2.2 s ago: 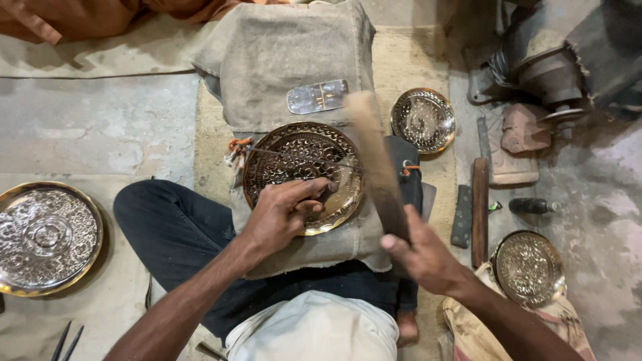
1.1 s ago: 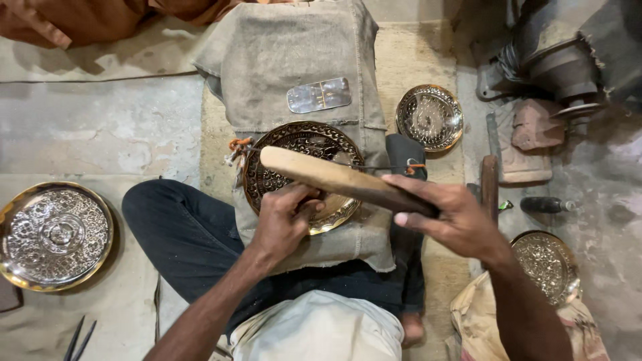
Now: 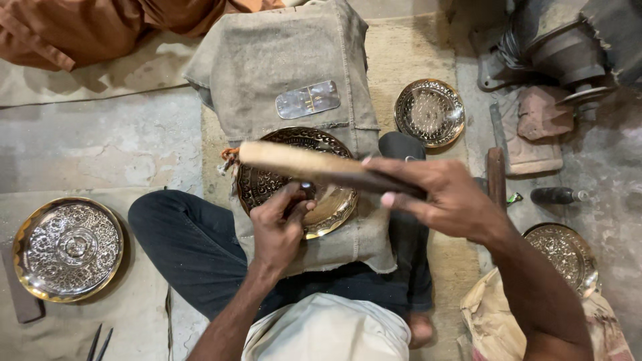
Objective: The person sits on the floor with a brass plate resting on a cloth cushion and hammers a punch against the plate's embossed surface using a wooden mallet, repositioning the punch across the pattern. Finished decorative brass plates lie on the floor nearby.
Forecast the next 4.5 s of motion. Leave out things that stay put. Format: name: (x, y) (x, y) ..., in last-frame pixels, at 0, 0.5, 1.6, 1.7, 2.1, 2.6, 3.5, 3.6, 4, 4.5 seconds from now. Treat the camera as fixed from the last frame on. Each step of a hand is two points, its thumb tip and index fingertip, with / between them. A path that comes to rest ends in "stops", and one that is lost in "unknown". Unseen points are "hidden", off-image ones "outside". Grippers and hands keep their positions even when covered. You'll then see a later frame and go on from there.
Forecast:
wooden mallet stick: (333, 170) (327, 147) (314, 157) (307, 148) (321, 156) (308, 144) (307, 160) (303, 164) (300, 142) (300, 155)
right hand: (381, 198)/(367, 156) (380, 195)/(369, 149) (373, 199)/(364, 150) (373, 201)/(358, 158) (376, 198)/(364, 155) (375, 188)/(364, 141) (363, 195)/(344, 151) (363, 203)/(344, 161) (365, 193)/(348, 153) (363, 202)/(345, 162)

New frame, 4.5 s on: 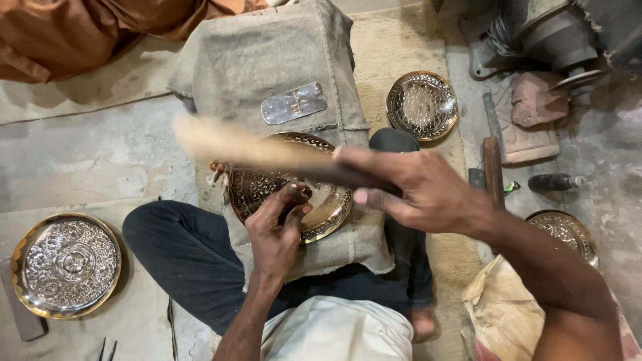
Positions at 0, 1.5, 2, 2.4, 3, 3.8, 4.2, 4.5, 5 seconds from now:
wooden mallet stick: (291, 158) (251, 164) (264, 170) (282, 182) (299, 185) (275, 176) (393, 155) (442, 214) (455, 208)
small metal punch: (293, 194) (279, 202) (279, 201) hidden hidden hidden (278, 172) (345, 184) (348, 191)
left hand: (299, 207)/(304, 191) (301, 204)/(293, 196) (298, 203)/(291, 193) (296, 206)/(291, 194) (294, 208)/(291, 197) (295, 204)/(289, 189) (310, 181)/(305, 157) (328, 203)/(353, 187) (330, 200)/(356, 185)
right hand: (358, 202)/(338, 163) (341, 200)/(318, 147) (342, 205)/(318, 161) (344, 204)/(319, 164) (347, 206)/(322, 166) (339, 209)/(317, 163) (397, 226)/(407, 191) (407, 253)/(422, 243) (418, 211)/(430, 205)

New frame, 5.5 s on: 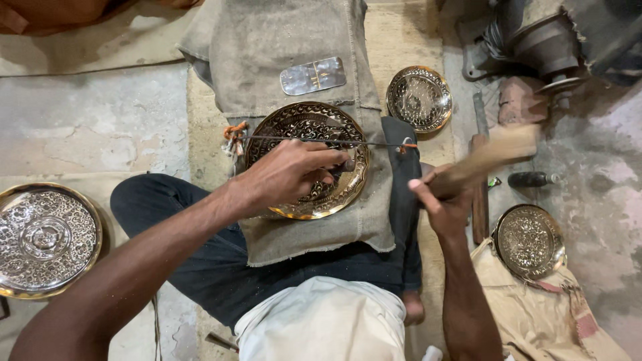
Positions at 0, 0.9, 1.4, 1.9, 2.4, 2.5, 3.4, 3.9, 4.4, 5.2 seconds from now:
wooden mallet stick: (480, 163) (447, 172) (392, 174) (393, 170) (381, 160) (397, 155) (383, 158) (402, 153) (428, 148) (381, 119)
small metal punch: (342, 163) (343, 168) (343, 168) (335, 165) (327, 159) (329, 160) (328, 161) (329, 160) (330, 160) (317, 155)
left hand: (327, 179)/(348, 157) (323, 176)/(349, 162) (325, 176)/(350, 161) (318, 172)/(345, 157) (317, 178)/(334, 154) (318, 177)/(331, 152) (298, 174)/(328, 154) (309, 175)/(328, 151) (305, 174)/(330, 152) (309, 169)/(322, 143)
right hand: (412, 183)/(424, 177) (412, 189)/(418, 181) (407, 188)/(413, 179) (406, 197)/(412, 184) (410, 185)/(413, 176) (414, 183)/(420, 173) (410, 181)/(408, 164) (406, 181)/(414, 177) (406, 187)/(404, 173) (405, 190)/(422, 137)

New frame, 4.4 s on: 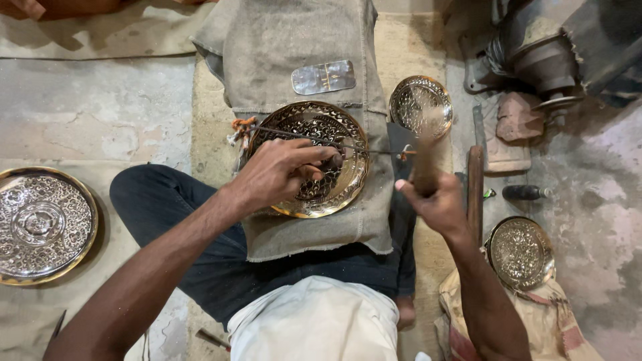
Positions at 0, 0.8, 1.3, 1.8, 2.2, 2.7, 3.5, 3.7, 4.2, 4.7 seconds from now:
wooden mallet stick: (427, 155) (385, 124) (357, 123) (355, 104) (364, 60) (380, 135) (390, 146) (443, 114) (381, 147) (385, 153)
small metal punch: (332, 161) (320, 156) (316, 159) (276, 150) (294, 156) (344, 161) (349, 157) stops
left hand: (306, 174)/(332, 153) (311, 169)/(326, 144) (315, 175)/(315, 155) (296, 170)/(287, 160) (314, 170)/(310, 172) (330, 177)/(349, 153) (334, 173)/(354, 151) (337, 173)/(353, 151) (337, 172)/(354, 153) (328, 171)/(354, 146)
right hand: (404, 193)/(403, 179) (404, 194)/(424, 144) (393, 191)/(401, 143) (357, 175)/(376, 157) (360, 130)/(379, 107) (397, 198)/(415, 161) (416, 211)/(435, 173) (422, 199)/(442, 160) (414, 206)/(430, 167) (417, 208)/(430, 176)

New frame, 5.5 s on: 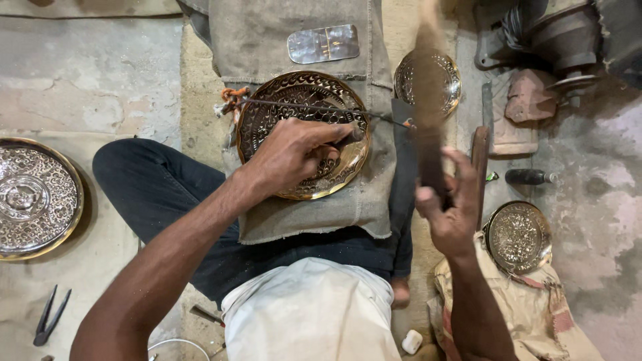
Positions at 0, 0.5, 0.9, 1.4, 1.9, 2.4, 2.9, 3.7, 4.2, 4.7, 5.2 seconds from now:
wooden mallet stick: (429, 105) (394, 139) (418, 123) (378, 142) (387, 143) (421, 131) (436, 113) (352, 58) (311, 118) (320, 137) (321, 130)
small metal punch: (352, 136) (344, 143) (347, 139) (350, 142) (349, 142) (353, 141) (350, 138) (296, 138) (295, 145) (283, 157) (285, 156)
left hand: (327, 152)/(352, 126) (327, 155)/(346, 133) (317, 156)/(346, 129) (318, 151)/(348, 133) (319, 152)/(351, 132) (320, 149)/(350, 133) (321, 149)/(349, 130) (310, 149)/(306, 125) (293, 163)/(296, 137) (287, 163)/(298, 146) (289, 162)/(300, 142)
right hand: (416, 194)/(431, 157) (403, 208)/(429, 168) (409, 196)/(440, 155) (398, 200)/(422, 159) (405, 205)/(425, 168) (409, 197)/(439, 157) (408, 200)/(425, 157) (356, 140)/(374, 119) (365, 177)/(372, 125) (366, 167)/(360, 122) (373, 168)/(367, 122)

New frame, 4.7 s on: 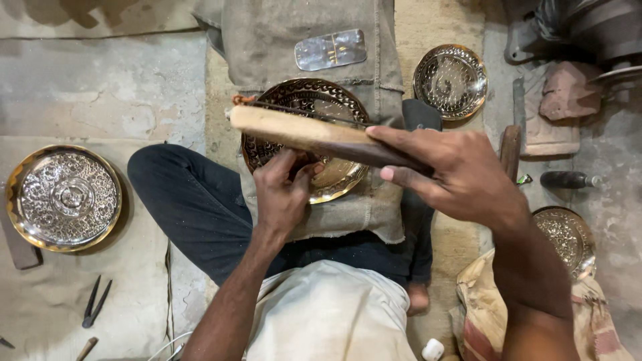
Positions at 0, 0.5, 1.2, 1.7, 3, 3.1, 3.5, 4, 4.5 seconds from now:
wooden mallet stick: (331, 140) (333, 133) (337, 122) (334, 101) (346, 120) (378, 71) (386, 48) (394, 88) (397, 132)
small metal punch: (300, 160) (301, 159) (312, 149) (314, 149) (301, 150) (295, 148) (295, 164) (295, 149) (337, 166)
left hand: (304, 166)/(314, 149) (306, 164)/(316, 145) (314, 165)/(319, 147) (311, 165)/(320, 140) (316, 164)/(309, 139) (316, 169)/(304, 130) (305, 181)/(301, 137) (313, 171)/(307, 133) (327, 180)/(348, 159)
right hand: (378, 170)/(371, 125) (386, 171)/(380, 125) (387, 171)/(388, 121) (389, 172)/(390, 122) (401, 163)/(403, 119) (388, 154)/(407, 124) (374, 138)/(393, 116) (391, 166)/(416, 139) (398, 211)/(419, 186)

